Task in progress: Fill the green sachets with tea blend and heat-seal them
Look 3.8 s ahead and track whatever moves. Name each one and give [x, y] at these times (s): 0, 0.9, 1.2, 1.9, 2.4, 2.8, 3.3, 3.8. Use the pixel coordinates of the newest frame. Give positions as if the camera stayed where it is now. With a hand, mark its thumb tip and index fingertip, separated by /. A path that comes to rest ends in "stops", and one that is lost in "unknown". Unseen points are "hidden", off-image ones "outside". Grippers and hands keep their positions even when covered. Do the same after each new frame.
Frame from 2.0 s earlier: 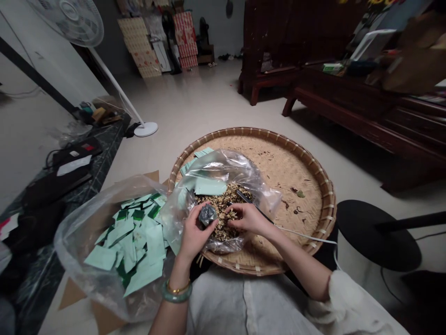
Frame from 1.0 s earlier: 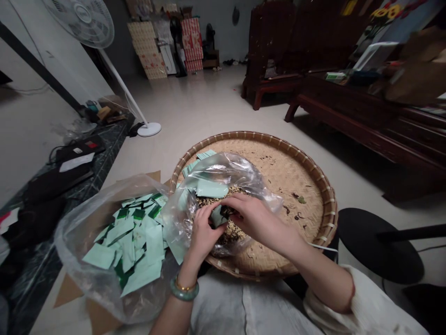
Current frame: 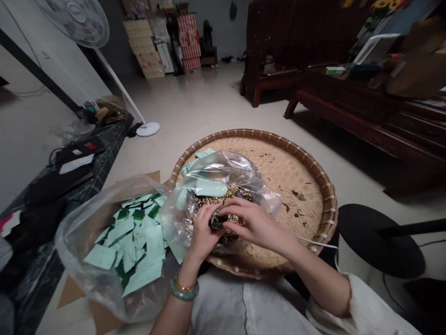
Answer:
green tea sachet: [216, 221] [226, 213] [234, 215] [229, 219] [225, 219] [225, 218] [227, 215] [234, 232]
left hand: [224, 222]/[224, 205] [223, 223]/[227, 218] [228, 226]/[228, 234] [229, 218]/[229, 212] [221, 212]/[220, 207] [228, 218]/[218, 208] [233, 228]/[231, 222] [234, 245]/[233, 237]
right hand: [226, 222]/[216, 216] [233, 206]/[233, 210] [235, 198]/[235, 208] [232, 211]/[230, 200] [231, 214]/[236, 209] [229, 213]/[234, 209] [237, 207]/[237, 206] [237, 220]/[239, 218]

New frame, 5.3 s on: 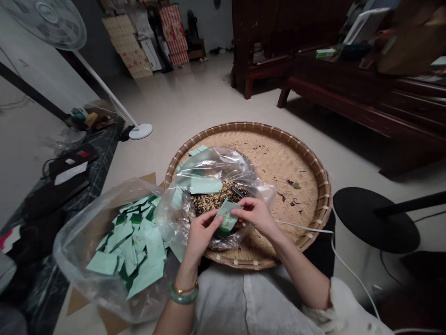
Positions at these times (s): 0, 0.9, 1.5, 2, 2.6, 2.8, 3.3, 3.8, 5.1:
green tea sachet: [227, 218] [223, 227] [222, 222] [216, 221] [222, 226] [222, 226] [221, 225] [219, 225] [223, 227]
black handheld heat sealer: [242, 195] [242, 195] [242, 195] [240, 199] [230, 208] [231, 206] [232, 207] [231, 206] [245, 193]
left hand: [223, 217]/[223, 211] [221, 215]/[219, 216] [233, 223]/[231, 219] [226, 222]/[225, 217] [231, 224]/[230, 223] [220, 213]/[225, 220] [218, 214]/[224, 221] [217, 214]/[222, 220] [220, 216]/[222, 228]
right hand: [229, 212]/[234, 212] [224, 214]/[232, 218] [232, 201]/[230, 202] [242, 207]/[238, 191] [235, 213]/[226, 205] [236, 212]/[228, 204] [234, 213]/[228, 206] [236, 214]/[230, 204] [231, 198]/[227, 195]

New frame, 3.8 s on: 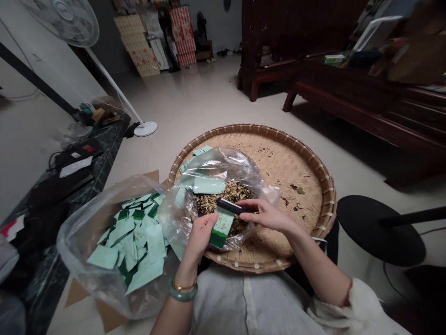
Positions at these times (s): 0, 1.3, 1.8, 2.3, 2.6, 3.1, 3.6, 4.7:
green tea sachet: [221, 226] [225, 228] [147, 218] [139, 242] stops
green tea sachet: hidden hidden hidden hidden [202, 185] [223, 211] [220, 216] [216, 210]
black handheld heat sealer: [236, 207] [254, 203] stops
left hand: [220, 214]/[225, 221] [223, 217]/[225, 229] [136, 227]/[159, 203] [186, 208]/[190, 200] [191, 207]/[189, 198] [216, 216]/[213, 214] [216, 215]/[214, 216] [210, 212]/[209, 206]
right hand: [239, 216]/[234, 206] [234, 199]/[231, 195] [214, 192]/[212, 190] unknown

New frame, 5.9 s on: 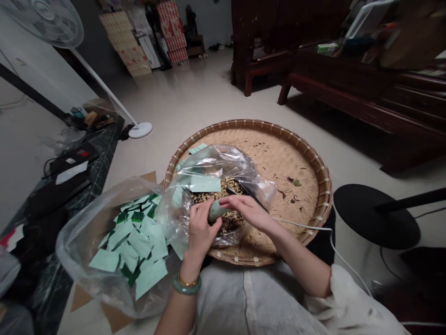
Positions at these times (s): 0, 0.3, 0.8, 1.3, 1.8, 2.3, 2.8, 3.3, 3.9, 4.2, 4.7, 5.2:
green tea sachet: [217, 210] [207, 207] [201, 208] [201, 206] [205, 208] [213, 207] [211, 207] [211, 207] [209, 208] stops
left hand: [217, 215]/[217, 199] [210, 213]/[204, 198] [206, 213]/[197, 199] [205, 212]/[197, 198] [207, 213]/[201, 198] [215, 212]/[212, 196] [213, 212]/[208, 196] [213, 212]/[208, 196] [213, 212]/[208, 196] [213, 212]/[206, 194] [214, 213]/[197, 191] [213, 213]/[195, 191]
right hand: [227, 198]/[221, 206] [236, 223]/[228, 205] [226, 223]/[214, 199] [227, 221]/[214, 211] [229, 209]/[224, 202] [227, 206]/[213, 201] [221, 206]/[202, 196] [223, 197]/[207, 191] [219, 204]/[206, 202] [216, 201]/[198, 193] [214, 199]/[207, 201] [217, 208]/[209, 201]

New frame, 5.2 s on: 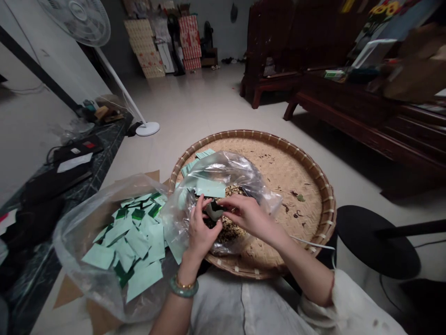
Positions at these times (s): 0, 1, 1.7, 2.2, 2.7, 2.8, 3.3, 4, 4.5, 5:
green tea sachet: [213, 212] [223, 222] [227, 215] [231, 222] [223, 216] [222, 216] [222, 221] [226, 222] [225, 219] [225, 223]
black handheld heat sealer: [253, 208] [253, 208] [253, 208] [253, 208] [247, 204] [245, 202] [241, 205] [242, 205] [244, 206] [241, 208]
left hand: [217, 218]/[203, 194] [218, 209]/[217, 209] [233, 234]/[230, 226] [234, 221]/[233, 217] [233, 222]/[228, 216] [232, 222]/[228, 216] [232, 224]/[228, 221] [223, 212]/[228, 217] [222, 212]/[225, 215] [224, 213]/[226, 219]
right hand: [225, 213]/[217, 205] [231, 207]/[230, 207] [233, 200]/[233, 201] [227, 207]/[230, 206] [248, 211]/[246, 191] [248, 210]/[246, 190] [244, 214]/[235, 197] [243, 210]/[234, 202] [243, 209]/[235, 205] [238, 211]/[233, 211]

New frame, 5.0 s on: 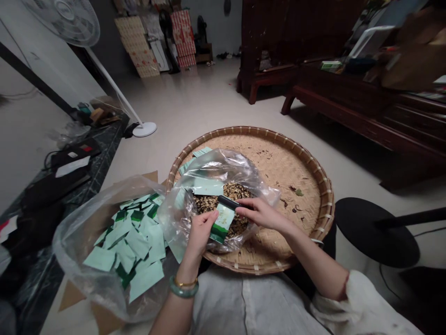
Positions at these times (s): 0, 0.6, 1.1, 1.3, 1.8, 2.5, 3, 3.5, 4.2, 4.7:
green tea sachet: hidden hidden hidden hidden hidden hidden [199, 186] [216, 221] [221, 215] [222, 206]
black handheld heat sealer: [237, 206] [237, 205] [237, 205] [249, 193] stops
left hand: [221, 212]/[224, 217] [219, 213]/[222, 218] [220, 214]/[223, 219] [214, 211]/[218, 215] [224, 216]/[228, 222] [163, 213]/[176, 198] [183, 207]/[183, 197] [218, 219]/[216, 225] [220, 220]/[219, 220] [213, 209]/[216, 209]
right hand: [234, 209]/[230, 209] [235, 207]/[236, 214] [235, 209]/[237, 214] [242, 201]/[243, 202] [228, 202]/[231, 208] [203, 192]/[204, 190] [203, 189]/[204, 190] [225, 212]/[214, 198] [234, 211]/[228, 213] [230, 206]/[227, 209]

